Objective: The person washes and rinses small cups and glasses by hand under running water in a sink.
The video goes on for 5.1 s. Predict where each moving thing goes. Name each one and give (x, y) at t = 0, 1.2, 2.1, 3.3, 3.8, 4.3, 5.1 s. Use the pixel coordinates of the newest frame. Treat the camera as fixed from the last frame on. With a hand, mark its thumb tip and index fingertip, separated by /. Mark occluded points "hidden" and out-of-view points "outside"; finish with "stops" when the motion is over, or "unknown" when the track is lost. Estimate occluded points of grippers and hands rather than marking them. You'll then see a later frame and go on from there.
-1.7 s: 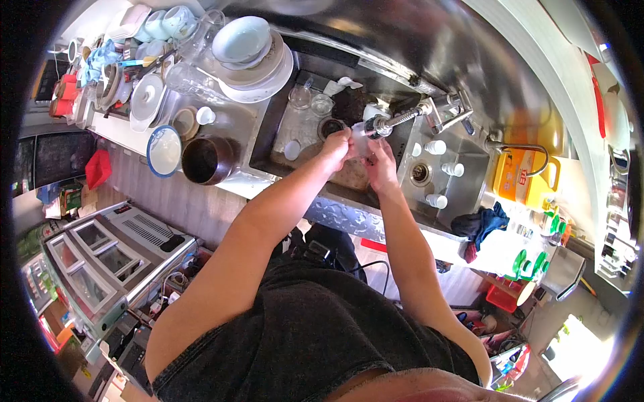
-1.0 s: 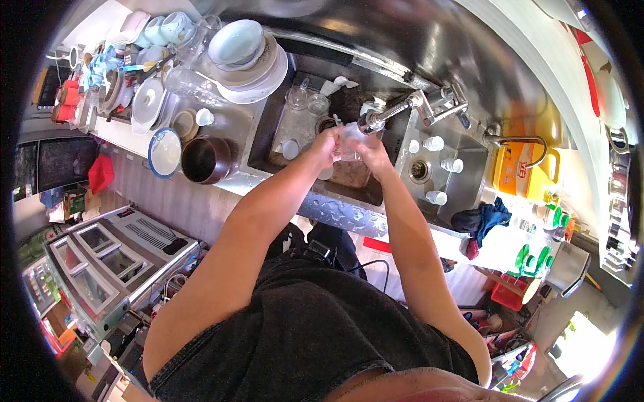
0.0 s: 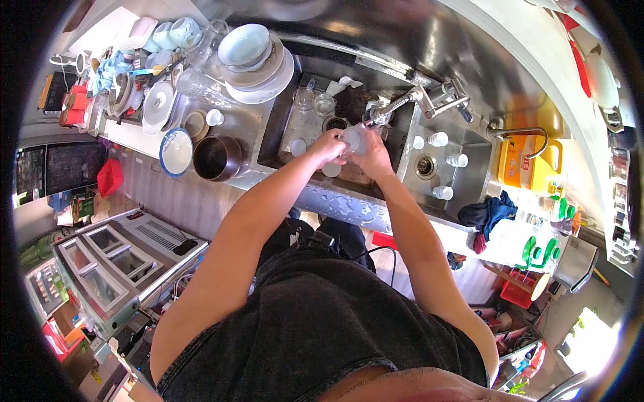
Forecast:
clear glass pitcher cup: (354, 140) (363, 148) (360, 143) (349, 139) (351, 124) (352, 132) (359, 135)
left hand: (350, 141)/(349, 134) (357, 132)/(352, 127) (357, 132)/(351, 127) (347, 123)/(356, 144) (341, 109)/(362, 125) (343, 122)/(343, 136) (361, 152)/(356, 119)
right hand: (351, 155)/(362, 127) (373, 132)/(357, 142) (377, 128)/(365, 130) (367, 128)/(362, 126) (370, 126)/(368, 119) (368, 119)/(343, 123) (378, 125)/(354, 126)

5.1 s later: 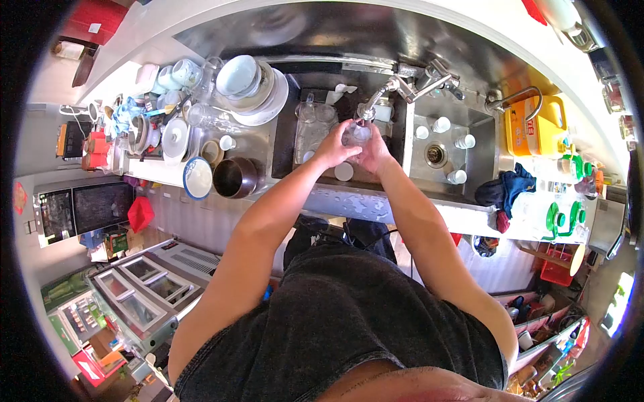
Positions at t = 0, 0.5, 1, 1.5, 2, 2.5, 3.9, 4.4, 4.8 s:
left hand: (360, 149)/(350, 121) (355, 153)/(340, 125) (342, 122)/(349, 134) (336, 127)/(340, 134) (359, 135)/(363, 126) (352, 154)/(353, 138) (364, 146)/(356, 124) (343, 115)/(365, 121) (344, 122)/(355, 123)
right hand: (372, 122)/(351, 127) (376, 120)/(363, 127) (374, 134)/(371, 135) (364, 138)/(360, 135) (376, 126)/(364, 127) (354, 134)/(360, 128) (359, 123)/(348, 129) (354, 126)/(360, 117) (349, 123)/(353, 118)

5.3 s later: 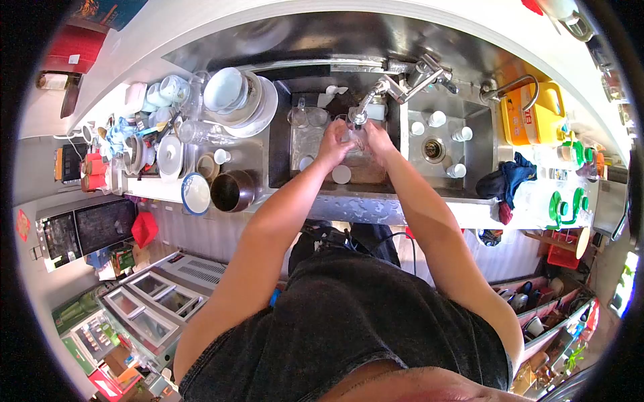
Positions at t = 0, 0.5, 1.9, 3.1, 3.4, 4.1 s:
clear glass pitcher cup: (354, 137) (354, 137) (349, 142) (335, 153) stops
left hand: (357, 141)/(347, 124) (357, 159)/(343, 122) (220, 229)/(207, 214) (251, 211)/(244, 193) (250, 211)/(245, 193) (239, 231)/(232, 214)
right hand: (364, 119)/(357, 122) (346, 152)/(360, 124) (344, 142)/(353, 127) (344, 133)/(333, 139) (326, 146)/(334, 146) (333, 143)/(352, 132)

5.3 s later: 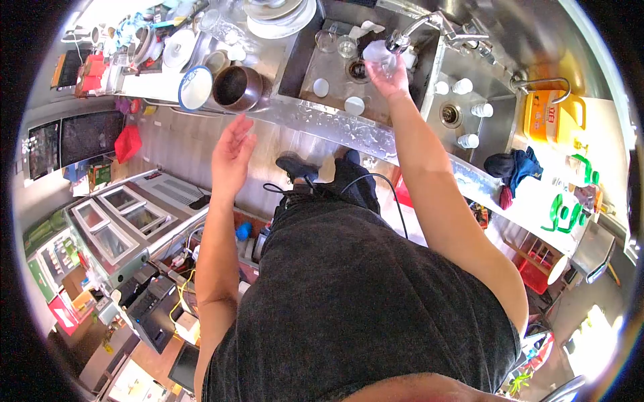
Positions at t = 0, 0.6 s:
left hand: (253, 138)/(243, 116) (307, 113)/(303, 94)
right hand: (400, 54)/(382, 52) (371, 84)/(393, 54)

